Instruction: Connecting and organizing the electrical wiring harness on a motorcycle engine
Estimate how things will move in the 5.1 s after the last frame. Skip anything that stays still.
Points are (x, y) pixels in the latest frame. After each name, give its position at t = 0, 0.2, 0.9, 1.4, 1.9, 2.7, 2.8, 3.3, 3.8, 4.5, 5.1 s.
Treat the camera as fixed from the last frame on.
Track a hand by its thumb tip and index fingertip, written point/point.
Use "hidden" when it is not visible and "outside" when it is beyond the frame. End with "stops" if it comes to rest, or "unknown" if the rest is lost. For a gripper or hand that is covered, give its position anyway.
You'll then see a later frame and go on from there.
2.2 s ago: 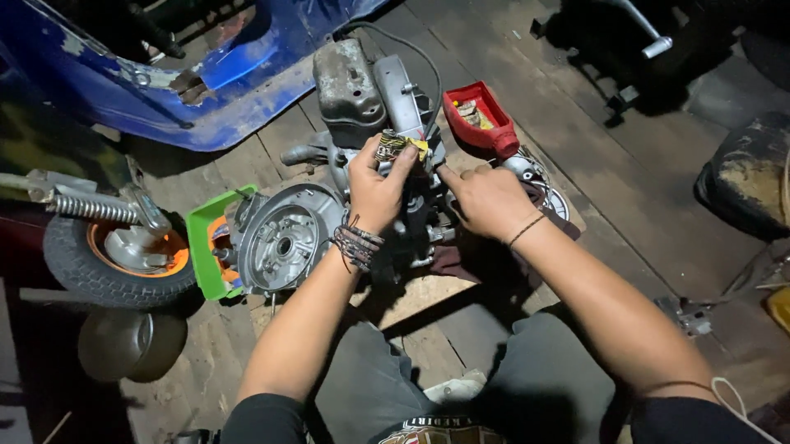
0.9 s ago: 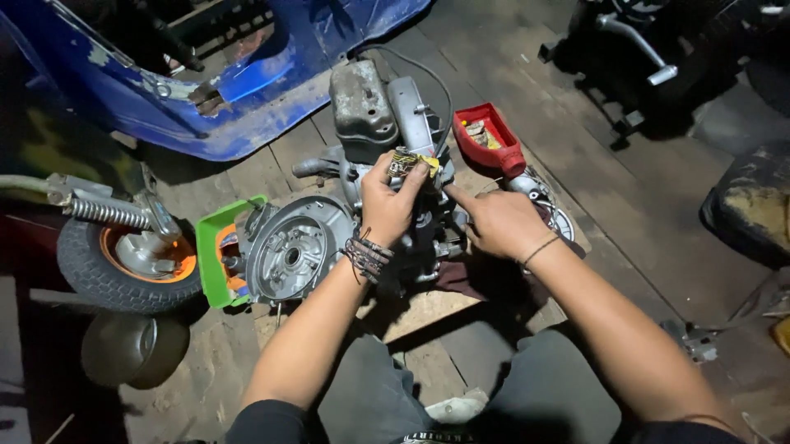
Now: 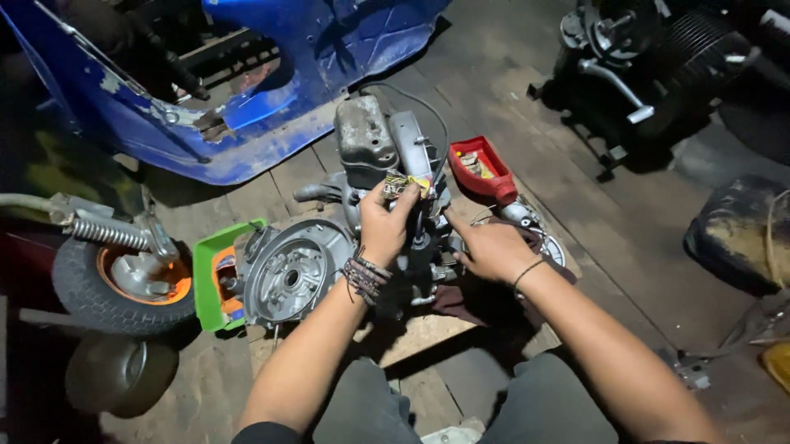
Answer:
yellow and black sealant tube: (406, 185) (406, 186) (420, 188) (422, 190) (424, 191) (407, 183) (398, 178) (387, 178) stops
small white tube cap: hidden hidden (494, 218) hidden hidden hidden (510, 203) (484, 210) (482, 210) (480, 205) (478, 201)
left hand: (419, 188)/(416, 190) (418, 185)/(414, 190) (432, 193)/(428, 192) (438, 199)/(432, 200) (435, 194)/(429, 195) (419, 185)/(412, 184) (410, 182)/(405, 180) (403, 177)/(398, 185) stops
right hand: (459, 256)/(451, 209) (454, 263)/(447, 220) (468, 217)/(463, 194) (474, 215)/(458, 198) (475, 218)/(457, 195) (493, 204)/(475, 189) (492, 197)/(481, 181) (465, 211)/(463, 184) (465, 208)/(460, 184) (457, 210)/(446, 188) (462, 202)/(450, 183)

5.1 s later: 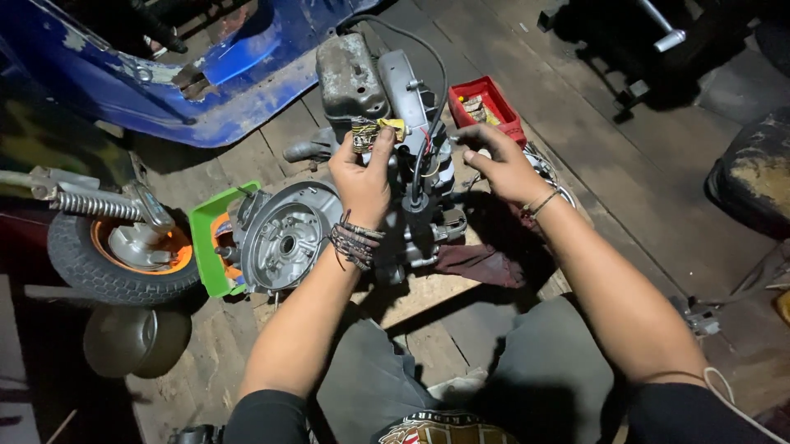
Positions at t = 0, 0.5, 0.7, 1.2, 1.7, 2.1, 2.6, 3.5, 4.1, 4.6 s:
right hand: (465, 156)/(453, 135) (463, 162)/(450, 147) (458, 160)/(447, 139) (460, 168)/(444, 150) (465, 180)/(442, 150) (468, 178)/(442, 152) (468, 169)/(447, 145) (481, 184)/(458, 157) (468, 182)/(452, 151) (468, 210)/(449, 168)

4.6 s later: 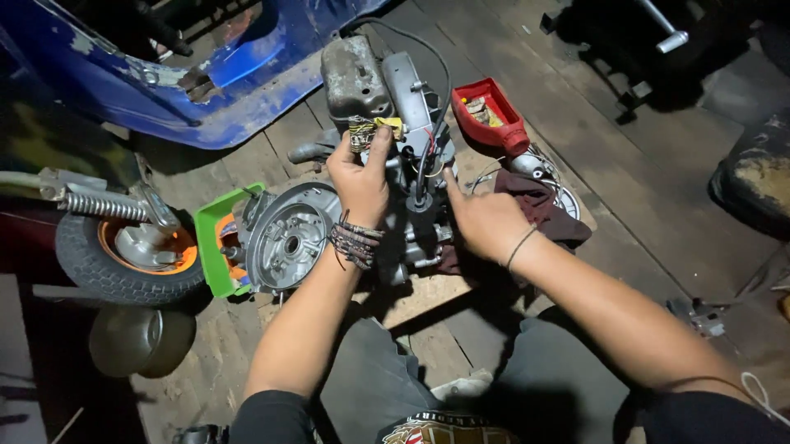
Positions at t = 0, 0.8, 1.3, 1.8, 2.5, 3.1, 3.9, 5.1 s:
right hand: (469, 211)/(449, 170) (465, 186)/(448, 143) (467, 185)/(449, 145) (467, 193)/(445, 155) (471, 205)/(450, 156) (481, 190)/(468, 152) (460, 172)/(451, 138) (457, 183)/(453, 149)

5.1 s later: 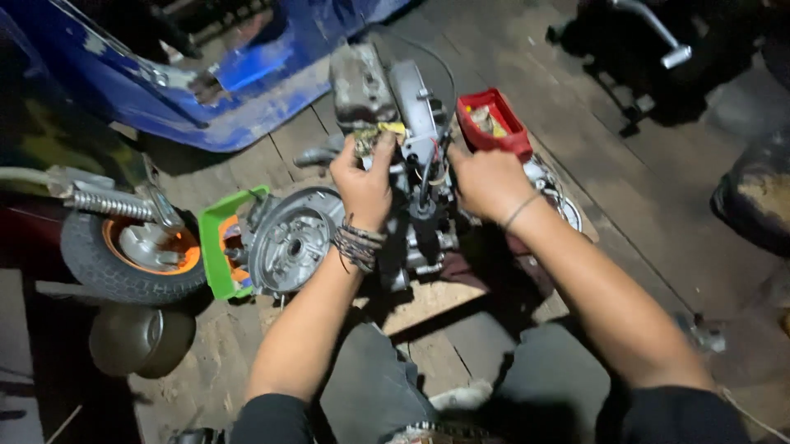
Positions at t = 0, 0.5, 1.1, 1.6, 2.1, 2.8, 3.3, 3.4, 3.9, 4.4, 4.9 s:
right hand: (462, 190)/(458, 157) (463, 186)/(459, 150) (464, 196)/(454, 158) (460, 191)/(452, 153) (464, 180)/(453, 147) (470, 220)/(465, 183) (460, 225)/(453, 171) (454, 206)/(451, 157) (464, 211)/(457, 163) (482, 235)/(459, 186) (473, 224)/(464, 181)

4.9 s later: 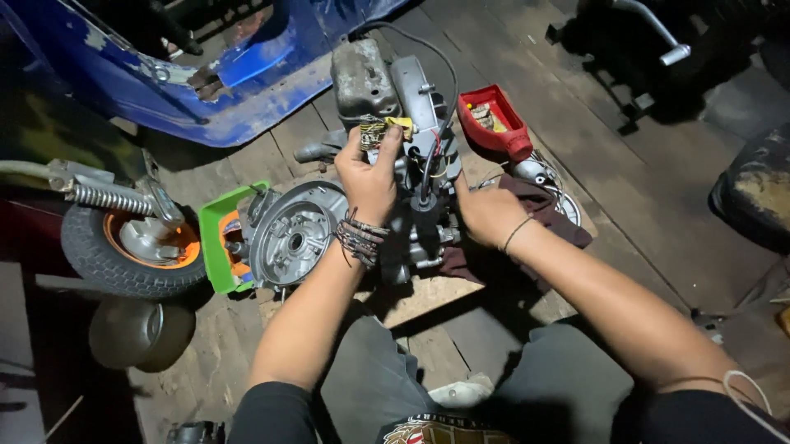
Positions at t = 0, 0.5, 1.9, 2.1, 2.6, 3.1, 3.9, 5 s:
yellow and black sealant tube: (385, 131) (384, 127) (420, 142) (428, 149) (433, 152) (436, 158) (439, 150) (492, 162)
left hand: (400, 130)/(396, 135) (400, 130)/(396, 133) (441, 149)/(433, 144) (443, 157)/(433, 143) (444, 158)/(439, 147) (447, 163)/(444, 153) (452, 165)/(449, 139) (432, 136)/(413, 114)
right hand: (472, 216)/(463, 174) (483, 202)/(468, 161) (472, 165)/(486, 88) (475, 170)/(493, 88) (467, 168)/(485, 94) (469, 171)/(478, 98) (483, 142)/(474, 98) (498, 159)/(508, 136)

